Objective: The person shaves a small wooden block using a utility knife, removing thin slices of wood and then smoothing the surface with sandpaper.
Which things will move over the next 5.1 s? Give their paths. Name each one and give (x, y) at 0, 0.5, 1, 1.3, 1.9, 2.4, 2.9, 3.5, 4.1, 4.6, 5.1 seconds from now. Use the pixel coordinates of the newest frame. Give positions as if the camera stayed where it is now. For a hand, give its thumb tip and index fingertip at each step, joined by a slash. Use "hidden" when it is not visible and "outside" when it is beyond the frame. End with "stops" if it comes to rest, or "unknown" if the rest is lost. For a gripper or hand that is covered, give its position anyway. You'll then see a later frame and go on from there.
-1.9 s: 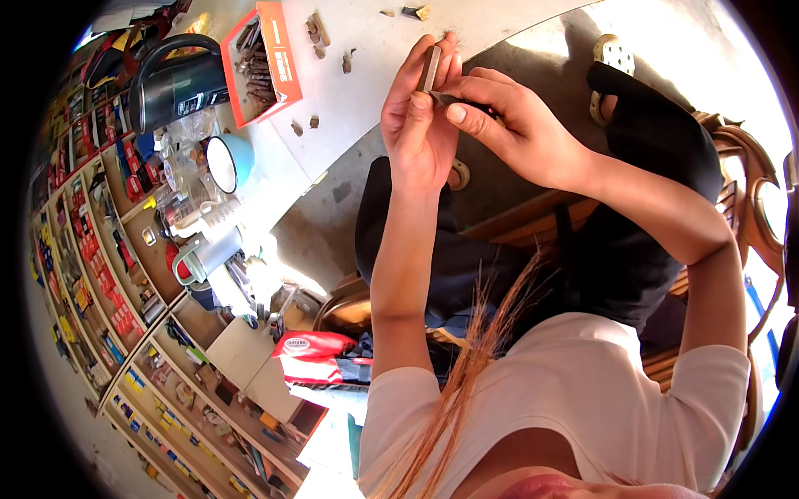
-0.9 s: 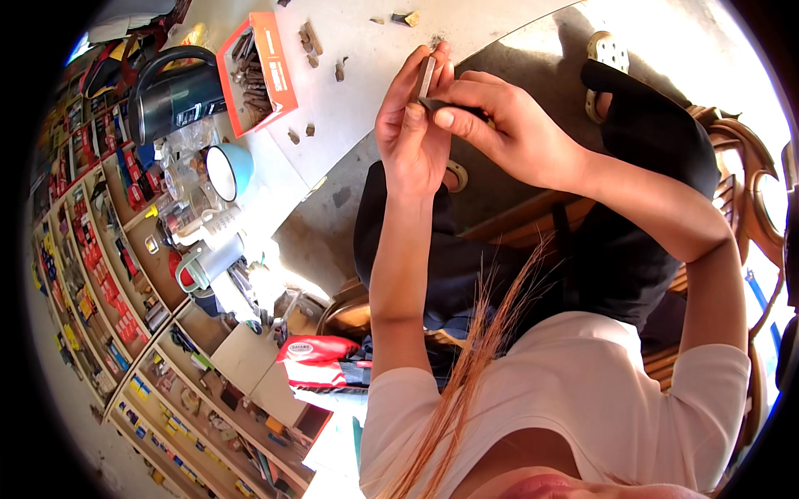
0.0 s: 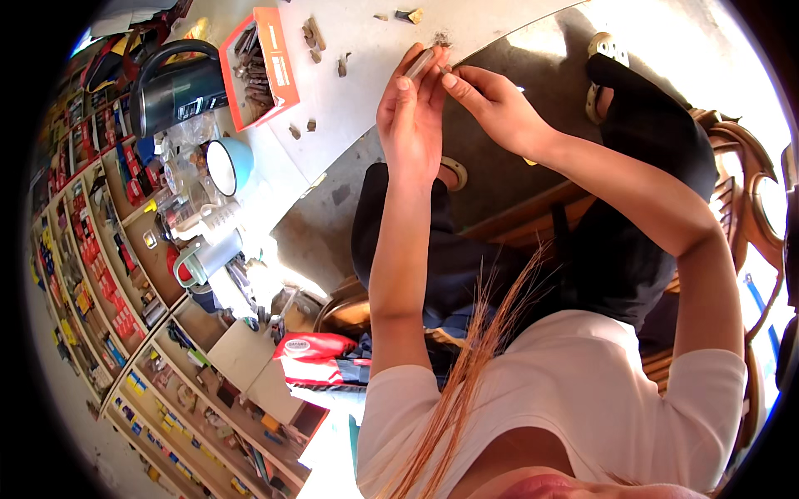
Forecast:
small brown wooden block: (419, 64) (400, 66) (407, 69) (409, 67) (410, 71) (409, 68) (410, 65) (401, 60) (389, 75) (394, 77) (404, 81)
yellow utility knife: (447, 72) (412, 87) (414, 92) (414, 89) (411, 92) (414, 89) (419, 74) (500, 128) (428, 71) (421, 78) (433, 101)
left hand: (401, 79)/(417, 47) (391, 82)/(397, 46) (396, 83)/(405, 46) (397, 83)/(407, 46) (400, 88)/(408, 52) (399, 87)/(406, 50) (398, 84)/(407, 49) (373, 69)/(402, 46) (361, 93)/(383, 59) (368, 103)/(392, 57) (390, 114)/(403, 58)
right hand: (441, 81)/(440, 84) (414, 99)/(421, 110) (412, 104)/(414, 103) (411, 100)/(416, 101) (410, 103)/(414, 104) (406, 97)/(418, 101) (409, 86)/(419, 93) (443, 48)/(442, 84) (421, 80)/(432, 103) (419, 97)/(424, 104) (416, 102)/(418, 106)

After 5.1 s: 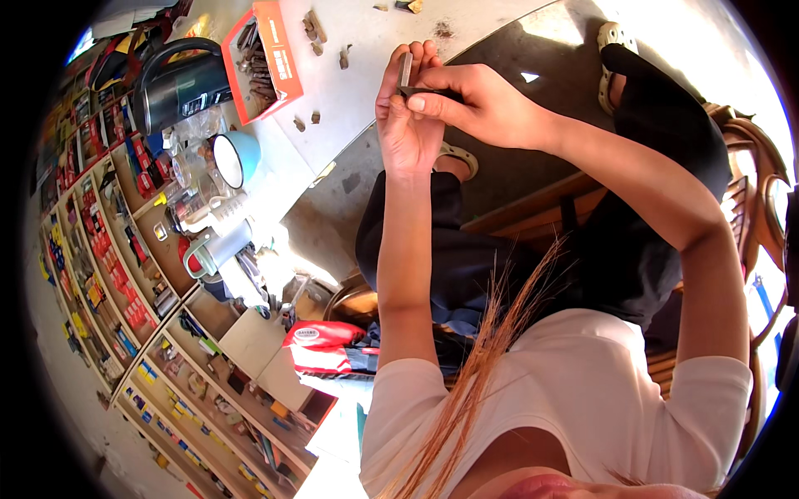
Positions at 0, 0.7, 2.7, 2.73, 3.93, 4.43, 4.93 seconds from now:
yellow utility knife: (434, 92) (429, 80) (442, 75) (441, 83) (447, 63) stops
left hand: (390, 106)/(403, 49) (399, 109)/(409, 50) (394, 92)/(416, 45) stops
right hand: (417, 94)/(420, 98) (418, 97)/(423, 97) (423, 87)/(430, 85) (422, 92)/(429, 89) (427, 72)/(435, 73) (426, 78)/(434, 85) (425, 76)/(439, 81)

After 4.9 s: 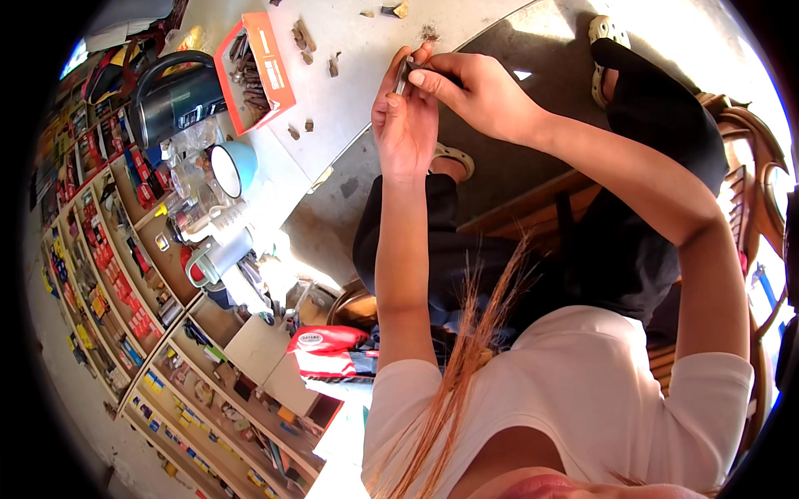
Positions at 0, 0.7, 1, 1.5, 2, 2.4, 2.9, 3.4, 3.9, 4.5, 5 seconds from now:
yellow utility knife: (434, 71) (432, 87) (431, 89) (432, 91) (436, 75) (432, 81) (435, 69) (428, 63) (420, 58) (424, 68) (421, 76)
left hand: (386, 96)/(405, 49) (391, 95)/(404, 46) (391, 98)/(403, 51) (387, 101)/(404, 51) (384, 100)/(402, 50) (389, 96)/(401, 48) (394, 84)/(406, 44) (392, 90)/(406, 43) (396, 96)/(404, 48) (411, 110)/(405, 58) (411, 110)/(404, 56)
right hand: (412, 80)/(427, 84) (413, 100)/(418, 92) (410, 103)/(416, 97) (410, 100)/(418, 92) (413, 87)/(422, 89) (410, 92)/(425, 92) (413, 74)/(422, 78) (421, 68)/(431, 94) (424, 59)/(431, 81) (427, 75)/(433, 87) (424, 77)/(438, 94)

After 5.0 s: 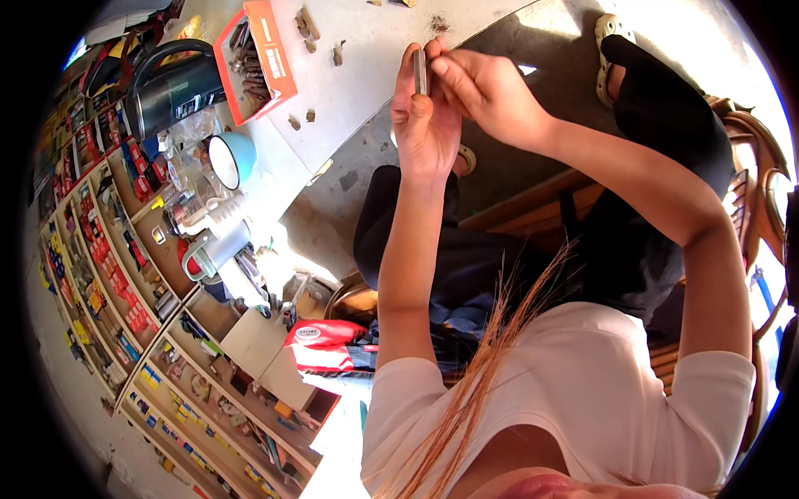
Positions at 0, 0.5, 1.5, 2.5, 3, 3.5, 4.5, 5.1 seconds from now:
small brown wooden block: (419, 72) (418, 74) (417, 68) (398, 75) (405, 78) (410, 79) (407, 80) (409, 87)
yellow utility knife: (430, 66) (426, 75) (429, 55) (417, 92) (423, 93) (425, 95) (435, 102) (434, 107)
left hand: (420, 101)/(413, 46) (415, 104)/(412, 48) (407, 96)/(416, 44) (392, 106)/(396, 50) (401, 108)/(403, 53) (400, 114)/(409, 54) (402, 116)/(408, 53) (407, 123)/(411, 59)
right hand: (434, 67)/(447, 86) (429, 80)/(441, 90) (433, 57)/(447, 74) (429, 99)/(408, 95) (428, 106)/(410, 98) (432, 109)/(417, 101) (437, 117)/(416, 104) (437, 125)/(420, 107)

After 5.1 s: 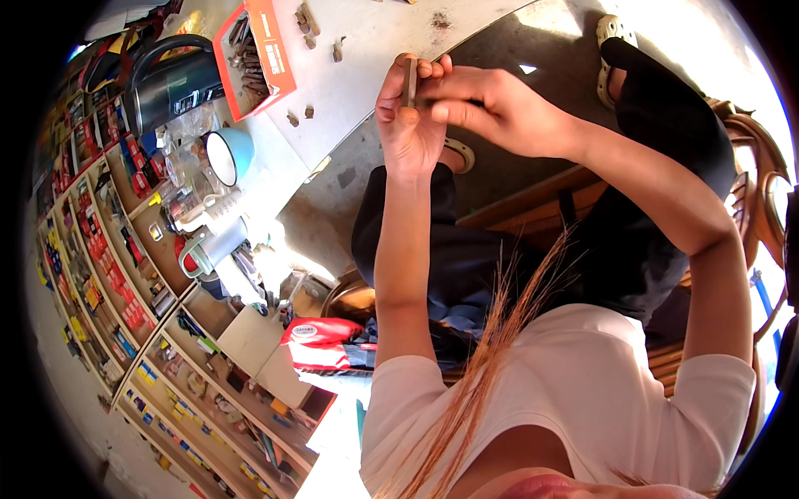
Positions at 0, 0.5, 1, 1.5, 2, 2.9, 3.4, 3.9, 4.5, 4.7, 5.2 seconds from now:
yellow utility knife: (434, 104) (444, 109) (434, 93) (435, 97) (443, 108) (442, 83) (431, 75) (432, 82) (428, 77) (425, 90) (424, 89)
left hand: (406, 119)/(412, 55) (406, 118)/(417, 58) (408, 117)/(415, 56) (407, 117)/(416, 56) (408, 117)/(418, 55) (415, 108)/(418, 50) (405, 100)/(415, 46) (416, 107)/(419, 49) stops
right hand: (437, 122)/(420, 103) (439, 131)/(420, 107) (438, 113)/(422, 101) (440, 115)/(426, 102) (439, 124)/(423, 106) (437, 96)/(434, 88) (440, 74)/(446, 96) (435, 90)/(443, 104) (432, 82)/(447, 101) (428, 89)/(445, 105) (431, 92)/(444, 108)

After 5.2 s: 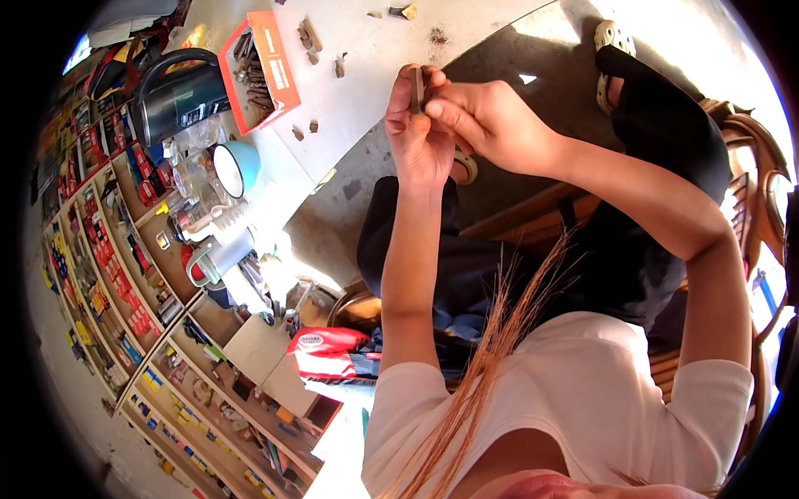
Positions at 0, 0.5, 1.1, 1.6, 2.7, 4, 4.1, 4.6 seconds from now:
small brown wooden block: (417, 90) (429, 87) (452, 82) hidden (438, 101) (496, 57) (494, 58) (496, 66)
yellow utility knife: (424, 106) (439, 108) (518, 96) (541, 170) (508, 91) (568, 59) (566, 70) (512, 42)
left hand: (415, 126)/(415, 64) (427, 119)/(430, 67) (450, 80)/(443, 68) (498, 161)/(487, 149) (487, 118)/(485, 100) (517, 86)/(489, 25) (512, 89)/(487, 25) (518, 93)/(488, 27)
right hand: (431, 109)/(444, 124) (443, 110)/(462, 136) (518, 35)/(506, 43) (538, 127)/(524, 136) (493, 119)/(487, 100) (544, 6)/(529, 43) (538, 20)/(532, 55) (518, 51)/(544, 80)

